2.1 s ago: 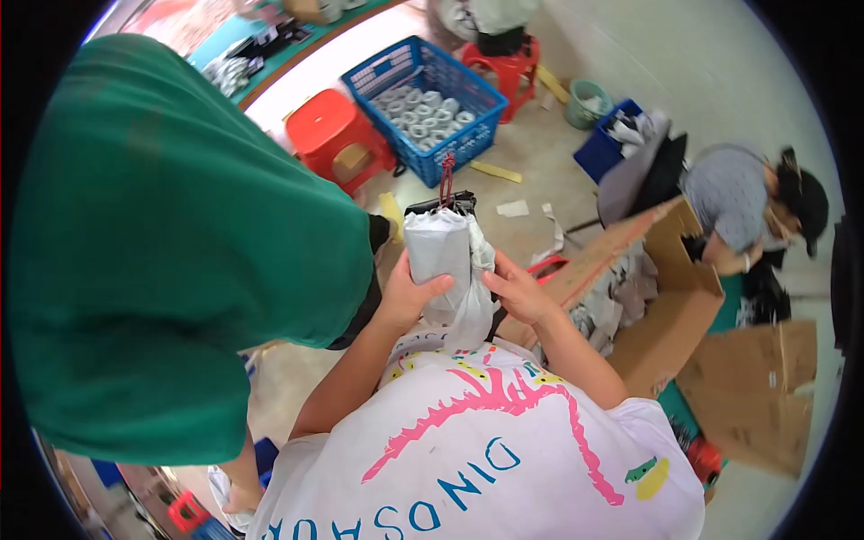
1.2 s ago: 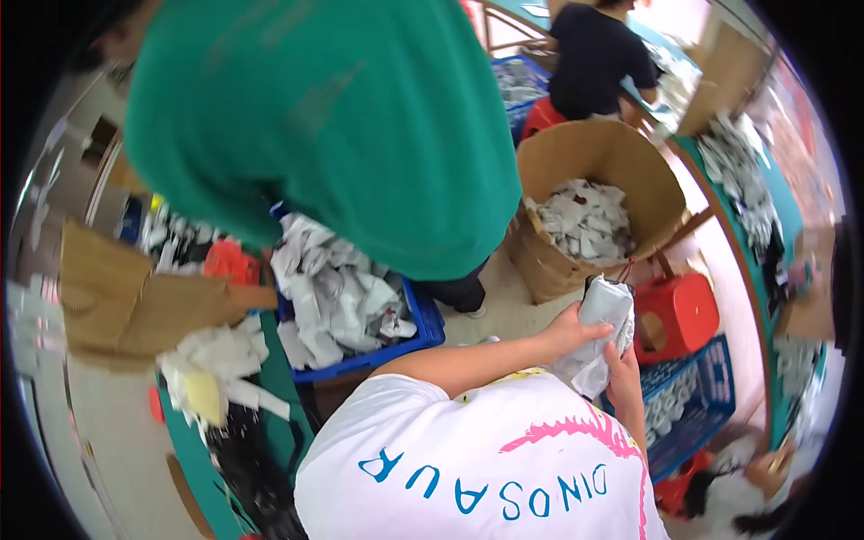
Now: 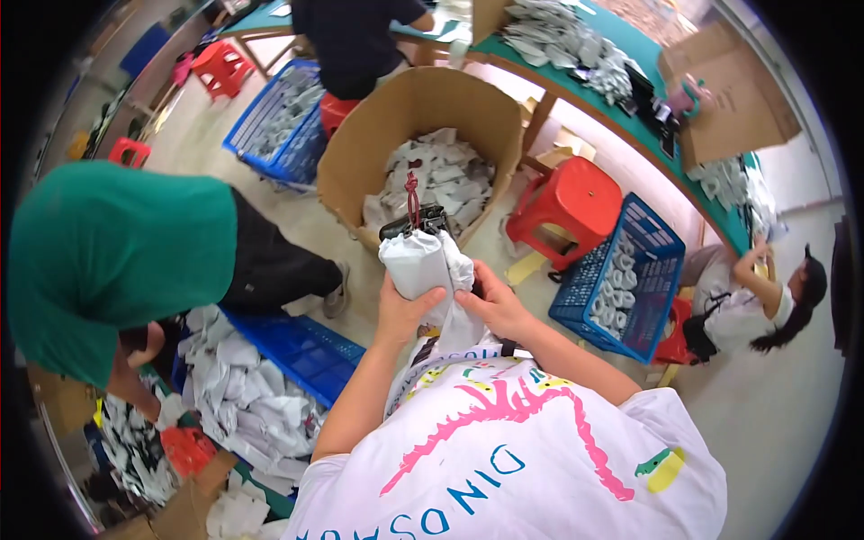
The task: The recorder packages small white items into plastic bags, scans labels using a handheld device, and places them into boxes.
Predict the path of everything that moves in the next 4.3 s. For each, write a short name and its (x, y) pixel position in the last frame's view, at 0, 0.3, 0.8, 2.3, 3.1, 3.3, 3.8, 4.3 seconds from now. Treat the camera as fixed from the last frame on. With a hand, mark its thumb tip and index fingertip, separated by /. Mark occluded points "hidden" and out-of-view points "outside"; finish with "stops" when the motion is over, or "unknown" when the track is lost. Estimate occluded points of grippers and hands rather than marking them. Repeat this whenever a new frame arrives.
white-wrapped black wallet with red zipper pull: (424, 267) (444, 340) (308, 374) (147, 370) (153, 353) (158, 350) (159, 346) (170, 347)
red plastic bag of tags: (186, 447) (186, 447) (186, 447) (105, 236) (111, 241) stops
left hand: (442, 290)/(416, 256) (439, 368)/(438, 326) (319, 415)/(308, 358) (143, 365)/(152, 369) (149, 347)/(158, 356) (153, 345)/(163, 356) (152, 339)/(165, 352) (166, 337)/(174, 352)
right hand: (456, 296)/(452, 265) (435, 377)/(449, 337) (309, 422)/(310, 381) (110, 232)/(114, 222) (116, 230)/(111, 228) (108, 221)/(104, 216) (121, 244)/(112, 238) (117, 223)/(114, 222)

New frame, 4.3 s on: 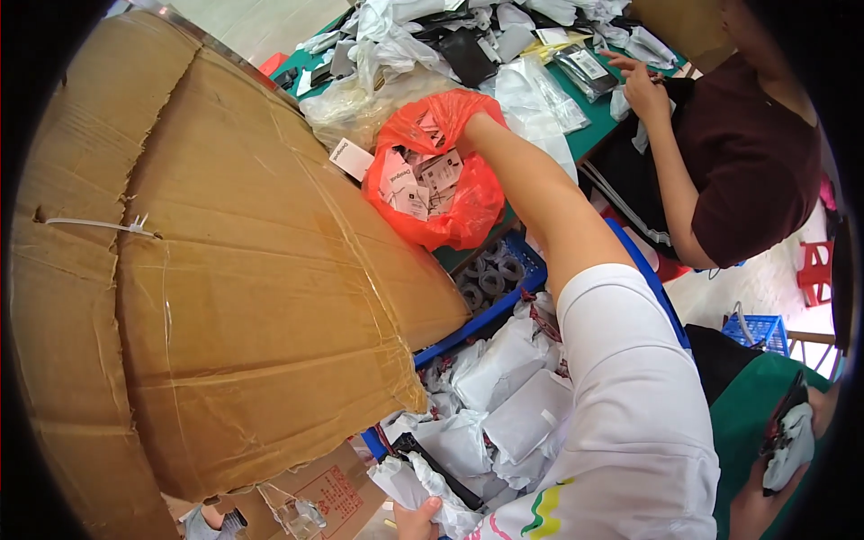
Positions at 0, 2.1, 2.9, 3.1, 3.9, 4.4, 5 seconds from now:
white-wrapped black wallet with red zipper pull: (421, 489) (427, 483) (433, 485) (432, 488) (432, 500) (448, 490) (515, 427)
red plastic bag of tags: (435, 170) (436, 175) (423, 191) stops
bunch of white tags with black strings: hidden hidden (438, 136) (444, 152) (420, 185) (418, 99) (592, 299)
left hand: (437, 497)/(411, 478) (439, 497)/(428, 487) (441, 506)/(422, 470) (443, 509)/(425, 469) (438, 522)/(422, 477) (465, 513)/(446, 463) (536, 452)/(531, 412)
right hand: (457, 132)/(452, 120) outside (434, 113)/(436, 109) (457, 131)/(460, 136) (446, 174)/(445, 179) (438, 86)/(429, 93) (646, 336)/(642, 235)

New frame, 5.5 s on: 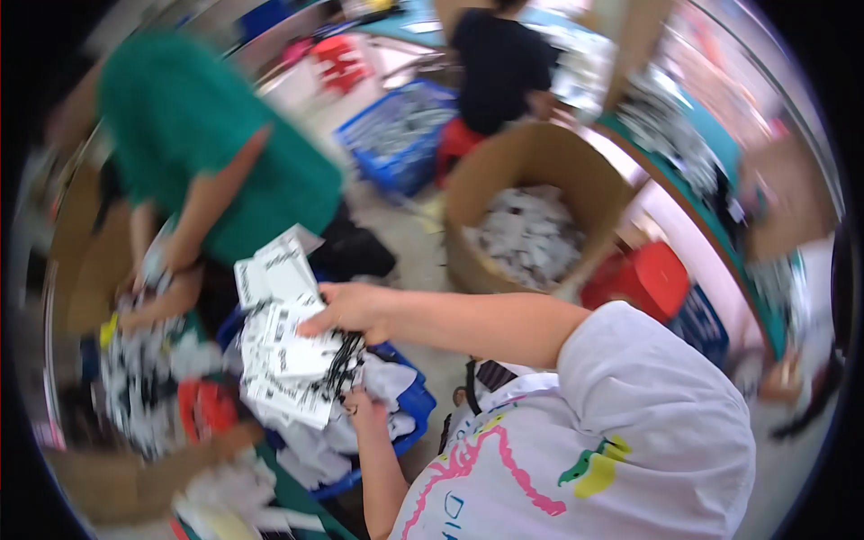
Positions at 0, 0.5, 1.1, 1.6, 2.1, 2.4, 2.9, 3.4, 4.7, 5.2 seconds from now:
white-wrapped black wallet with red zipper pull: (404, 355) (576, 310) (587, 216) (578, 207) (618, 182) (627, 184) (619, 202) (620, 205) (634, 211) (646, 198)
bunch of white tags with black strings: (292, 335) (660, 212) (663, 139) (651, 123) (649, 144) (639, 138) (619, 122) (619, 117) (618, 123) (632, 123)
left hand: (353, 369)/(354, 359) (562, 290)/(554, 282) (592, 207)/(573, 201) (585, 198)/(562, 197) (624, 174)/(604, 177) (635, 179)/(613, 181) (627, 194)/(602, 200) (626, 197)/(602, 202) (646, 207)/(618, 209) (661, 198)/(633, 198)
right hand: (299, 332)/(288, 311) (658, 211)/(636, 193) (672, 141)/(665, 137) (659, 126)/(653, 123) (653, 148)/(648, 147) (642, 141)/(638, 140) (619, 121)/(617, 119) (621, 116)/(618, 113) (622, 110)/(631, 112) (635, 111)/(635, 109)

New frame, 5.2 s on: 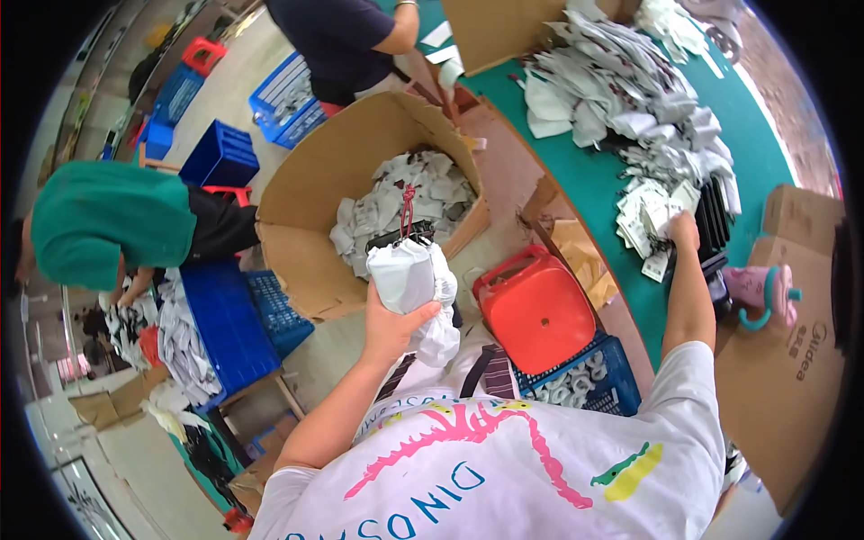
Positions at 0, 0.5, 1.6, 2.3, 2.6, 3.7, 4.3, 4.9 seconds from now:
white-wrapped black wallet with red zipper pull: (413, 283) (359, 275) (312, 286) (299, 297) (287, 268) (259, 236) (272, 242) (266, 253)
bunch of white tags with black strings: (653, 219) (464, 474) stops
white barcode hang tag: hidden hidden hidden (712, 114) (525, 334) (284, 209) (229, 165) (230, 163)
left hand: (436, 305)/(401, 268) (378, 298)/(354, 259) (307, 279)/(312, 270) (303, 296)/(305, 284) (291, 281)/(292, 254) (262, 245)/(266, 218) (278, 247)/(284, 220) (268, 261)/(276, 231)
right hand: (671, 212)/(677, 212) (452, 246)/(453, 228) (669, 237)/(671, 250) (723, 148)/(714, 143) (548, 352)/(546, 357) (344, 186)/(344, 195) (296, 155)/(301, 168) (288, 150)/(295, 160)

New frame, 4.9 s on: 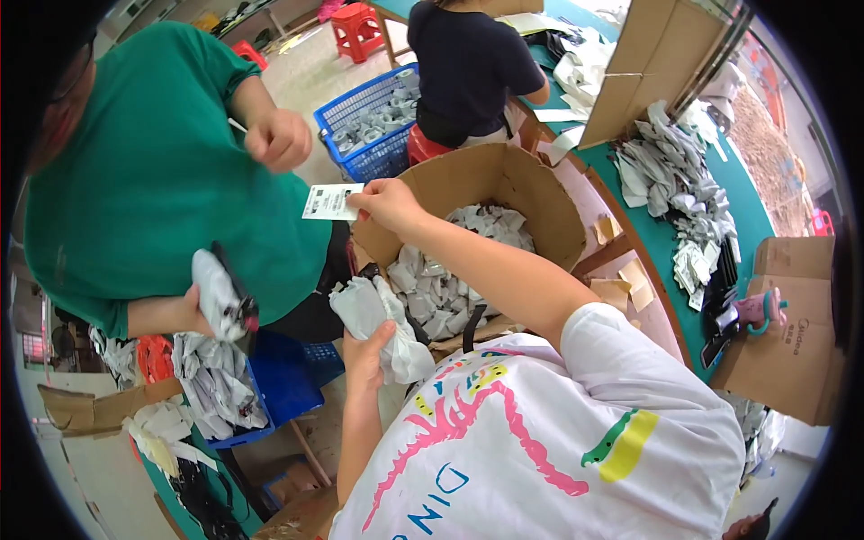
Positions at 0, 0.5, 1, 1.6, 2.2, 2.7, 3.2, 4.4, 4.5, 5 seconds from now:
white-wrapped black wallet with red zipper pull: (378, 321) (396, 314) (409, 294) (445, 265) (494, 249) (505, 262) (500, 253) (455, 256) stops
white barcode hang tag: (333, 202) (339, 221) (379, 171) (344, 204) stops
white barcode hang tag: hidden hidden hidden hidden hidden hidden (751, 241) (495, 249) (499, 256) (497, 269)
left hand: (393, 320)/(369, 298) (413, 322)/(388, 297) (424, 304)/(407, 281) (445, 254)/(442, 254) (504, 240)/(480, 234) (522, 261)/(501, 252) (520, 253)/(492, 238) (481, 263)/(449, 246) (480, 265)/(448, 248) (488, 265)/(456, 251)
right hand: (349, 202)/(360, 209) (381, 202)/(395, 212) (401, 182)/(412, 194) (655, 286)/(651, 294) (695, 284)/(708, 275) (727, 294)/(728, 291) (743, 237)/(734, 227) (506, 262)/(514, 253) (507, 262)/(510, 248) (508, 267)/(502, 257)

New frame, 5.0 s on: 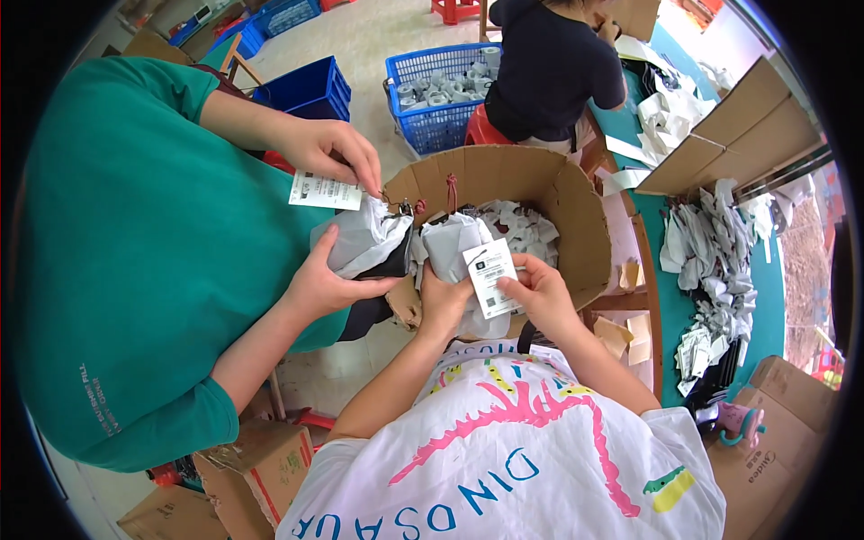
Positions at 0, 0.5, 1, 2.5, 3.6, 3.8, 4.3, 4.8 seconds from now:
white-wrapped black wallet with red zipper pull: (455, 256) (446, 250) (441, 275) (489, 301) (461, 264) (460, 259) (489, 269) (494, 250)
white barcode hang tag: (493, 278) (498, 279) (489, 306) (511, 346) (481, 314) (480, 310) (506, 317) (518, 294)
left hand: (484, 272)/(456, 247) (475, 277)/(445, 245) (478, 308)/(443, 265) (498, 350)/(474, 284) (473, 305)/(468, 263) (474, 303)/(470, 262) (497, 310)/(486, 259) (511, 288)/(496, 253)
right hand: (503, 280)/(500, 267) (503, 279)/(511, 279) (503, 301)/(508, 296) (518, 276)/(517, 261) (524, 295)/(512, 309) (536, 301)/(528, 299) (590, 206)/(579, 205) (579, 204)/(569, 206)

